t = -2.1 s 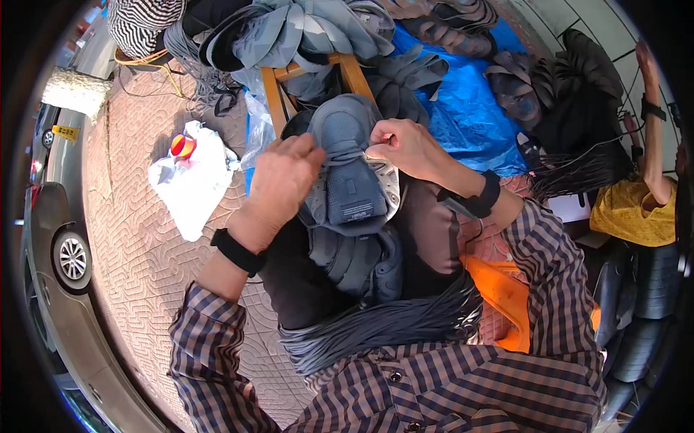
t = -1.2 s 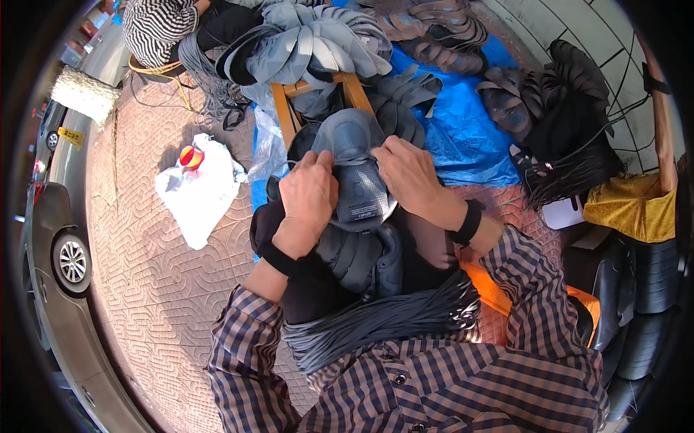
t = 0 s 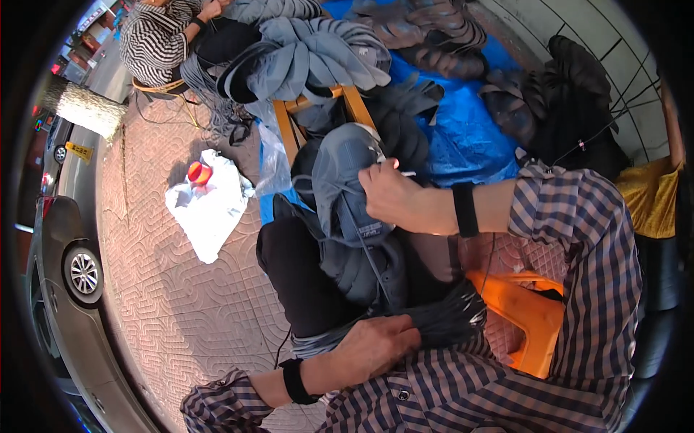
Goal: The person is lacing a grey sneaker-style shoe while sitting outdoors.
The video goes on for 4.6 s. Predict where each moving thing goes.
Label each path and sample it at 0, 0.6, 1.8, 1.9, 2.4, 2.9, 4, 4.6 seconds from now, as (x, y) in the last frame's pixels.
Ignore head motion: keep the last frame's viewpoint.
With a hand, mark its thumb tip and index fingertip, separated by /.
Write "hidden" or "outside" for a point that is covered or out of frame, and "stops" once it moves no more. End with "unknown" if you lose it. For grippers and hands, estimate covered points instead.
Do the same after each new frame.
grey shoelace: (349, 201) (370, 192) (358, 178) (356, 179) (355, 180) (372, 184) (375, 186) (356, 185)
left hand: (401, 348)/(410, 339) (377, 200)/(378, 199) (326, 186)/(335, 171) (320, 189)/(328, 176) (316, 175)/(313, 171) (337, 189)/(341, 181) (339, 204)/(335, 190) (327, 176)/(326, 173)
right hand: (389, 200)/(384, 190) (386, 186)/(377, 172) (355, 235)/(351, 228) (348, 242)/(344, 245) (391, 232)/(412, 244) (503, 180)/(517, 188) (515, 192)/(523, 200) (383, 169)/(383, 162)

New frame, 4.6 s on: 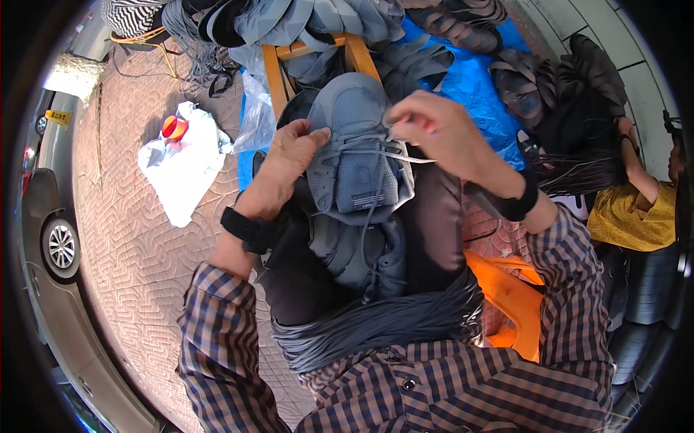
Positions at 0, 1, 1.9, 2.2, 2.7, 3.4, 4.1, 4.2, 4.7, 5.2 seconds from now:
grey shoelace: (364, 146) (364, 154) (371, 150) (370, 142) (349, 150) (360, 141) (368, 148) (369, 147) (371, 140) (367, 141)
left hand: (327, 131)/(325, 128) (339, 141)/(335, 126) (351, 196)/(347, 175) (366, 212)/(371, 202) (169, 260)/(174, 267) (336, 169)/(332, 160) (322, 167)/(326, 164) (322, 165)/(325, 163) (292, 170)/(293, 167) (112, 213)/(113, 199)
right hand: (402, 132)/(401, 123) (373, 143)/(381, 125) (412, 158)/(414, 147) (416, 138)/(417, 126) (382, 166)/(387, 145) (392, 163)/(396, 147) (415, 163)/(416, 153) (414, 164)/(414, 154) (537, 113)/(519, 109) (552, 130)/(547, 123)

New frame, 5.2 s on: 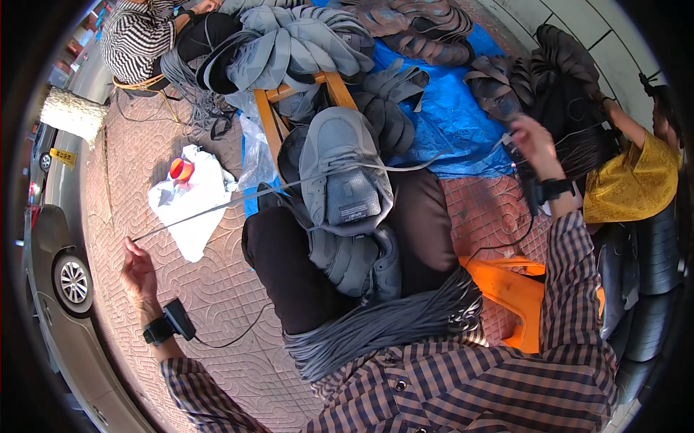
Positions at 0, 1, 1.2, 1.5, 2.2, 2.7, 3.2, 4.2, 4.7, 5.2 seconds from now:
grey sneaker upper: (345, 170) (339, 172) (339, 171) (341, 173) (339, 172) (340, 165) (328, 170) (338, 171) stops
grey shoelace: (345, 166) (334, 167) (336, 165) (339, 168) (335, 179) (340, 165) (330, 170) (347, 174) (352, 170) (339, 172)
left hand: (127, 248)/(127, 235) (301, 186)/(301, 183) (307, 180)/(306, 178) (323, 189)/(313, 188) (323, 215)/(330, 198) (338, 230)/(342, 218) (379, 242)/(378, 226) (380, 245)/(378, 235) (398, 227)/(401, 225) (208, 285)/(212, 291)
right hand: (523, 123)/(517, 118) (363, 168)/(364, 158) (365, 168)/(368, 160) (368, 178)/(371, 165) (371, 210)/(369, 205) (383, 271)/(377, 264) (377, 236)/(372, 229) (434, 144)/(432, 145) (390, 165)/(384, 159) (372, 154)/(375, 148)

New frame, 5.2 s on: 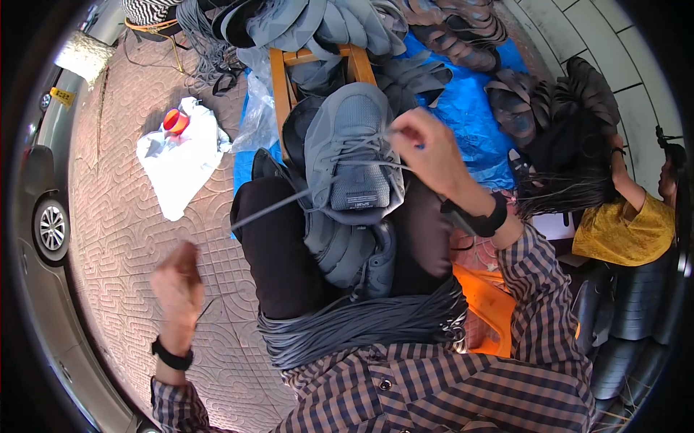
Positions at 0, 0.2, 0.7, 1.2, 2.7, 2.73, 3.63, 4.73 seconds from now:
left hand: (188, 252)/(192, 259) (169, 248)/(169, 252) (317, 185)/(314, 175) (336, 178)/(322, 158) (280, 169)/(288, 166) (298, 175)/(305, 172) (325, 169)/(331, 164) (340, 181)/(342, 171)
right hand: (392, 143)/(396, 138) (376, 170)/(391, 161) (405, 174)/(411, 172) (396, 181)/(400, 171) (425, 157)/(418, 154) (411, 165)/(403, 162) (385, 165)/(381, 153) (403, 183)/(393, 151)

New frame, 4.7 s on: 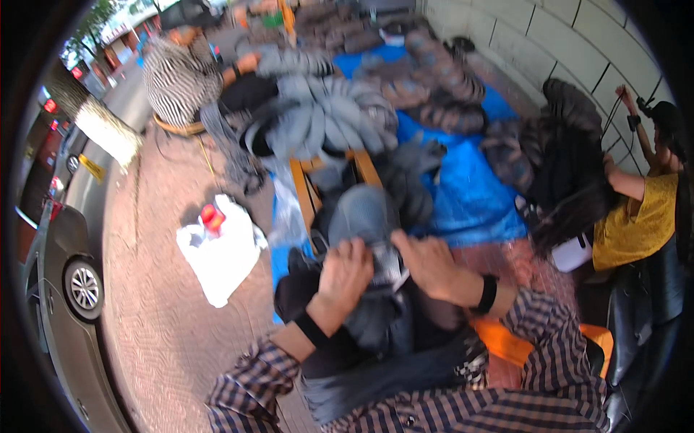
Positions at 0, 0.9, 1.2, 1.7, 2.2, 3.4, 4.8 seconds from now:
grey shoelace: (374, 247) (355, 244) (359, 251) (357, 247) (357, 247) (382, 246) (373, 243)
left hand: (360, 265)/(360, 257) (345, 326)/(354, 321) (353, 327)/(361, 323) (367, 331)/(370, 326) (366, 329)/(374, 323) (362, 264)/(366, 256) (359, 256)/(359, 249)
right hand: (411, 259)/(397, 235) (378, 252)/(374, 247) (382, 259)/(386, 258) (383, 259)/(379, 257) (374, 263)/(364, 255) (374, 340)/(367, 333) (391, 259)/(391, 253)

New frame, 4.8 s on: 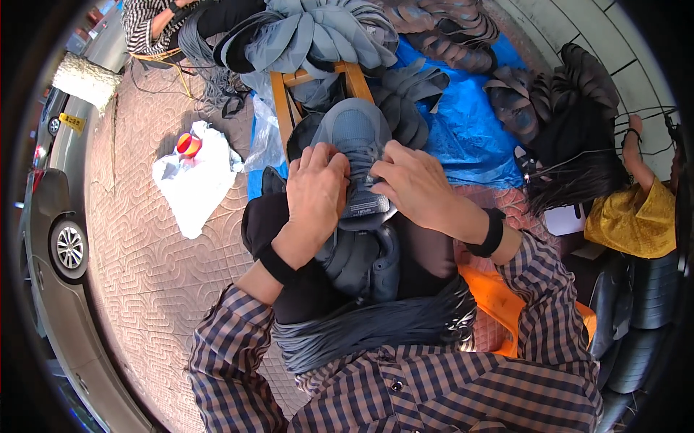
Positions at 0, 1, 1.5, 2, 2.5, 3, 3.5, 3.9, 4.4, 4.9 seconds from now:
left hand: (343, 179)/(343, 171) (315, 183)/(316, 178) (320, 177)/(320, 175) (337, 193)/(333, 178) (341, 207)/(338, 198) (243, 235)/(242, 234) (284, 220)/(284, 199) (346, 195)/(346, 190) (342, 203)/(347, 195) (335, 214)/(348, 192)
right hand: (380, 186)/(381, 178) (407, 185)/(405, 177) (392, 170)/(393, 178) (512, 210)/(512, 203) (382, 171)/(385, 164) (399, 158)/(395, 143) (387, 196)/(394, 185) (391, 162)/(387, 152) (391, 197)/(394, 192) (398, 203)/(394, 197)

